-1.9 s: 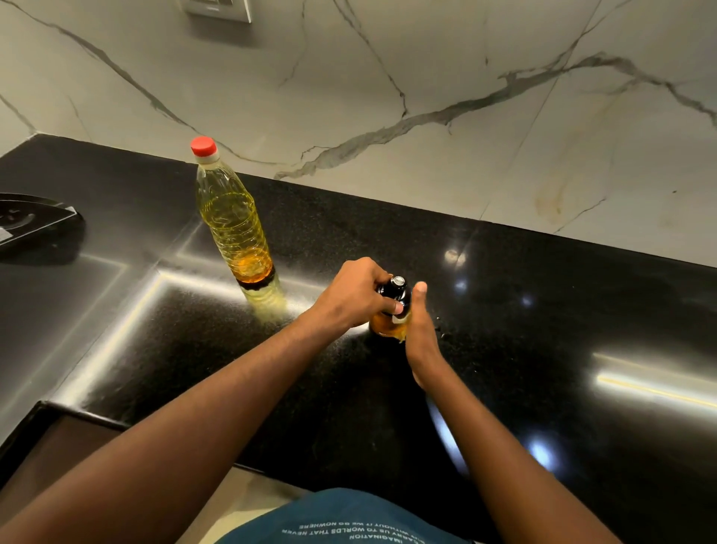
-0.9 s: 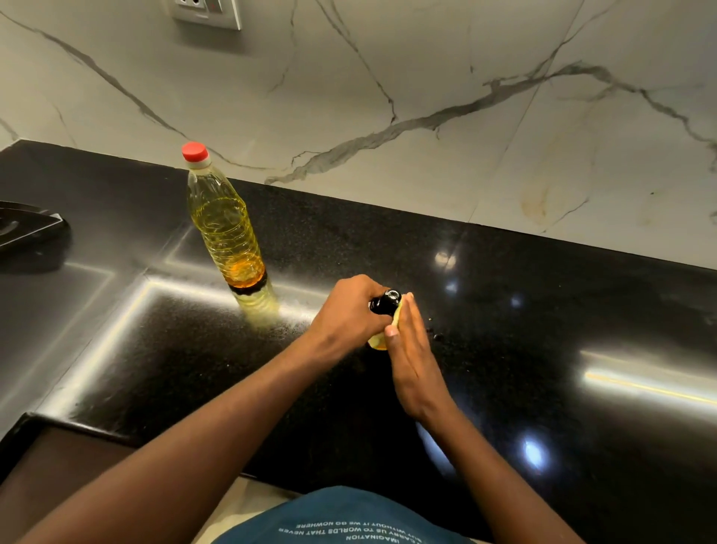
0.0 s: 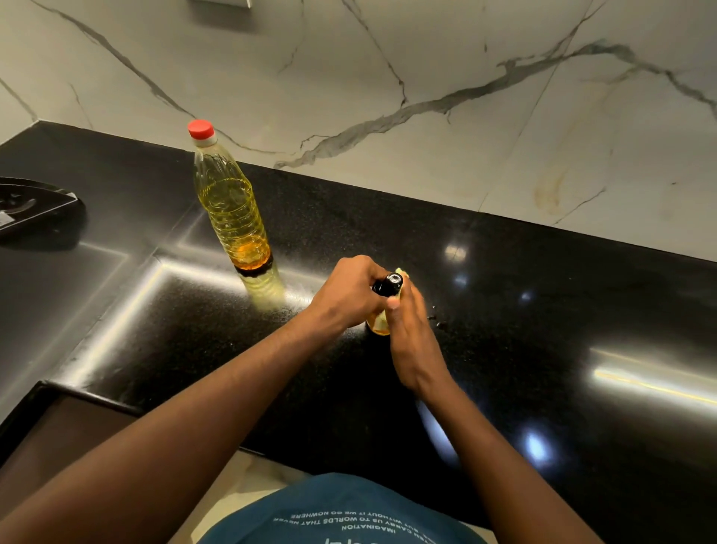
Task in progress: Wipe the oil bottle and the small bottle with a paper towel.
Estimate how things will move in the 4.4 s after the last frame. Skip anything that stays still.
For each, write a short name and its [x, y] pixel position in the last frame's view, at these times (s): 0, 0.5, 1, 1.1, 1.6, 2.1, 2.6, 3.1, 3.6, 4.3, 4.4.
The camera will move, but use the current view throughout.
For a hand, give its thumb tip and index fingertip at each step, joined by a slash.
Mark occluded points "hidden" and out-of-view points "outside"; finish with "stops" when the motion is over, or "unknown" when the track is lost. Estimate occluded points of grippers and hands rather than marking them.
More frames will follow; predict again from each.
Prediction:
yellow paper towel: [397, 296] [404, 304] [406, 306] [405, 308] [406, 318] [387, 304] [400, 301] [398, 304] [391, 306] [400, 310] [398, 309]
left hand: [386, 299]/[387, 300] [399, 308]/[396, 291] [400, 309]/[395, 296] [399, 311]/[395, 298] [372, 310]/[390, 278] [381, 306]/[378, 301] [391, 313]/[382, 300] stops
right hand: [394, 295]/[398, 268] [415, 272]/[372, 289] [419, 261]/[371, 286] [411, 264]/[370, 285] [412, 307]/[406, 296] [393, 280]/[370, 280] [394, 305]/[388, 288] [398, 262]/[364, 293] [393, 299]/[388, 280] [392, 273]/[379, 298] [388, 271]/[373, 297]

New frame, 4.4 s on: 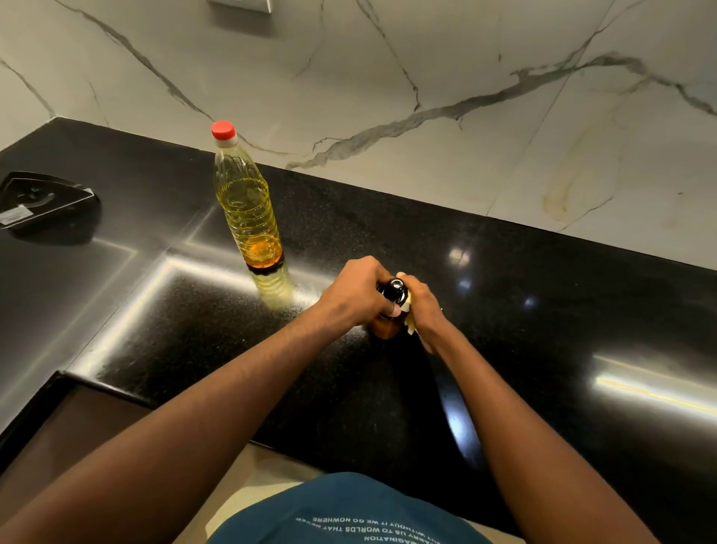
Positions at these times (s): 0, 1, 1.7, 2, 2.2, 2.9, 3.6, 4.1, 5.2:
small amber bottle with black cap: [390, 308] [379, 313] [371, 314] [374, 312] [375, 310] [374, 310] [376, 314] [364, 292] [368, 285]
yellow paper towel: [408, 310] [399, 344] [389, 338] [385, 336] [372, 336] [381, 335] [393, 347] [374, 338] [390, 327]
left hand: [397, 312]/[393, 299] [364, 307]/[393, 279] [377, 309]/[364, 315] [388, 315]/[381, 308] [389, 312]/[382, 304] [388, 313]/[383, 300] [393, 333]/[381, 302] [387, 315]/[372, 281] [394, 308]/[377, 270]
right hand: [399, 273]/[385, 297] [412, 315]/[399, 338] [388, 279]/[369, 289] [404, 276]/[362, 298] [394, 311]/[371, 311] [397, 311]/[378, 302] [406, 340]/[402, 326] [419, 301]/[361, 294] [423, 277]/[364, 282]

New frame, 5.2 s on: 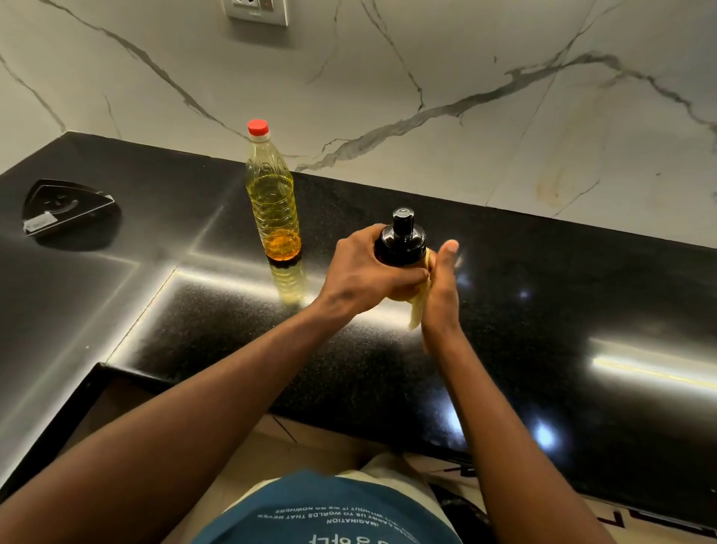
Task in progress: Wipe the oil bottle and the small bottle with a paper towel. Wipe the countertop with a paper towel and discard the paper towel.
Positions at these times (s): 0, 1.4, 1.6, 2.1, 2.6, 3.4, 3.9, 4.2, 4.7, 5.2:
small amber bottle with black cap: [400, 256] [369, 234] [360, 236] [358, 247] stops
yellow paper towel: [421, 294] [397, 298] [404, 294] [408, 295] [444, 275] [473, 318] [472, 293] [444, 367] [408, 331] [440, 279]
left hand: [427, 273]/[407, 242] [390, 245]/[368, 223] [379, 246]/[359, 225] [374, 257]/[357, 235] [383, 302]/[352, 263] [412, 338]/[396, 317] [405, 335]/[390, 315] [371, 326]/[355, 310] [361, 329]/[345, 314] [363, 332]/[349, 317]
right hand: [449, 246]/[394, 256] [409, 287]/[393, 277] [414, 282]/[400, 272] [416, 283]/[404, 277] [455, 282]/[448, 276] [438, 344]/[458, 316] [441, 309]/[460, 286] [423, 418]/[426, 364] [382, 372]/[393, 330] [412, 299]/[430, 273]

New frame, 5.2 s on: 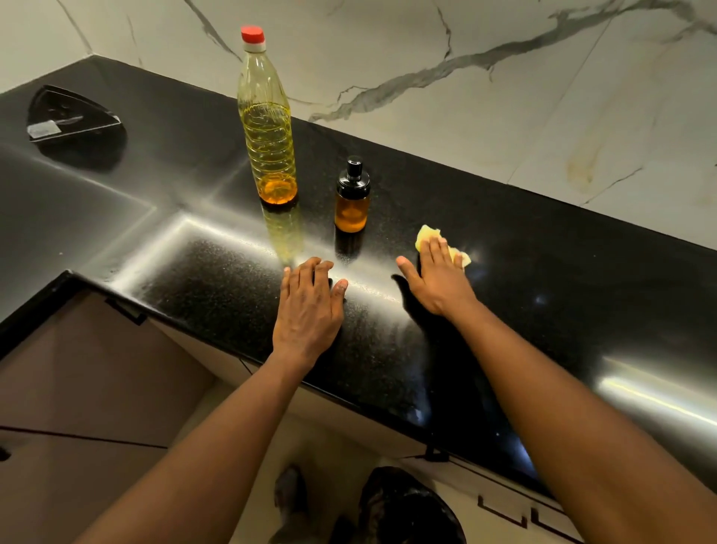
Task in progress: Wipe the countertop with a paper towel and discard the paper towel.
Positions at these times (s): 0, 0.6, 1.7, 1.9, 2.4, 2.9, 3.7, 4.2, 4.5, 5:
yellow paper towel: [437, 246] [423, 250] [288, 324] [326, 308] [213, 303] [203, 244] [137, 265] [113, 216] [145, 244] [145, 274]
left hand: [339, 284]/[329, 268] [335, 282]/[326, 268] [234, 259]/[223, 244] [205, 247]/[196, 233] [177, 237]/[170, 227] [126, 215]/[122, 209] [89, 209]/[88, 201] [78, 208]/[74, 199] [82, 209]/[78, 199] [91, 231]/[95, 217]
right hand: [402, 262]/[428, 241] [403, 274]/[416, 250] [249, 374]/[274, 322] [295, 343]/[322, 302] [169, 355]/[206, 305] [159, 276]/[199, 242] [116, 309]/[135, 270] [87, 248]/[105, 220] [110, 280]/[153, 247] [99, 309]/[151, 272]

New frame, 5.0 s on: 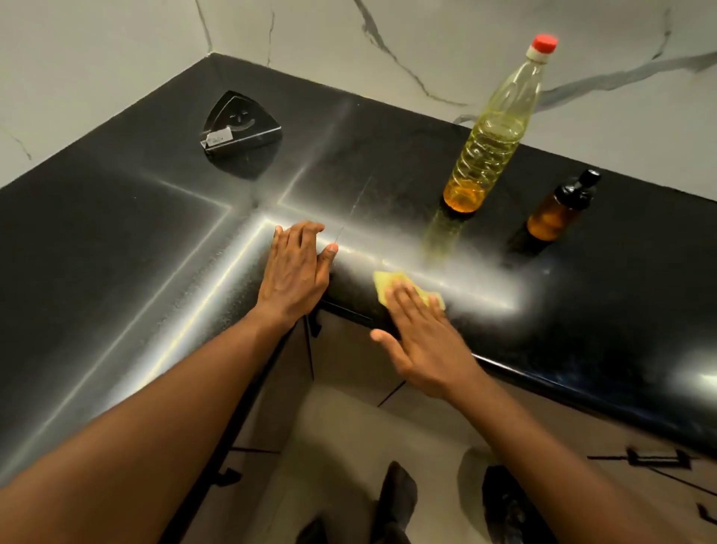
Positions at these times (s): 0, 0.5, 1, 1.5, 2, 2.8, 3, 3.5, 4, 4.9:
yellow paper towel: [401, 292] [488, 316] [637, 315] outside outside outside [701, 308] outside outside outside
left hand: [330, 247]/[320, 232] [448, 271]/[438, 256] [550, 307]/[536, 289] [655, 354]/[632, 332] [715, 368]/[687, 344] [684, 355]/[655, 331] [687, 328]/[653, 305] [672, 334]/[641, 309] outside/[689, 382] outside
right hand: [375, 331]/[389, 288] [447, 348]/[463, 307] [568, 319]/[592, 299] outside outside outside [639, 327]/[633, 296] [696, 332]/[706, 311] [713, 469]/[683, 427] outside

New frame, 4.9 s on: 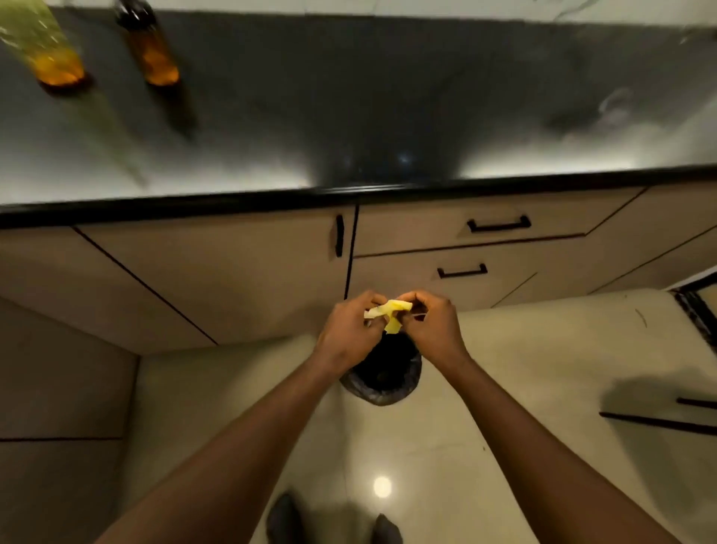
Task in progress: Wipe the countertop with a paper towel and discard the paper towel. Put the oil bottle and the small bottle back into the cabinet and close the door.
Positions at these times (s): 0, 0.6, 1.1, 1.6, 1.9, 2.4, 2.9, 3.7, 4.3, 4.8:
yellow paper towel: [390, 313] [382, 366] [399, 393] hidden hidden hidden hidden hidden hidden hidden
left hand: [384, 317]/[388, 305] [370, 369]/[375, 356] [386, 322]/[387, 315] outside unknown
right hand: [398, 314]/[395, 306] [391, 370]/[389, 363] [395, 318]/[388, 310] outside unknown

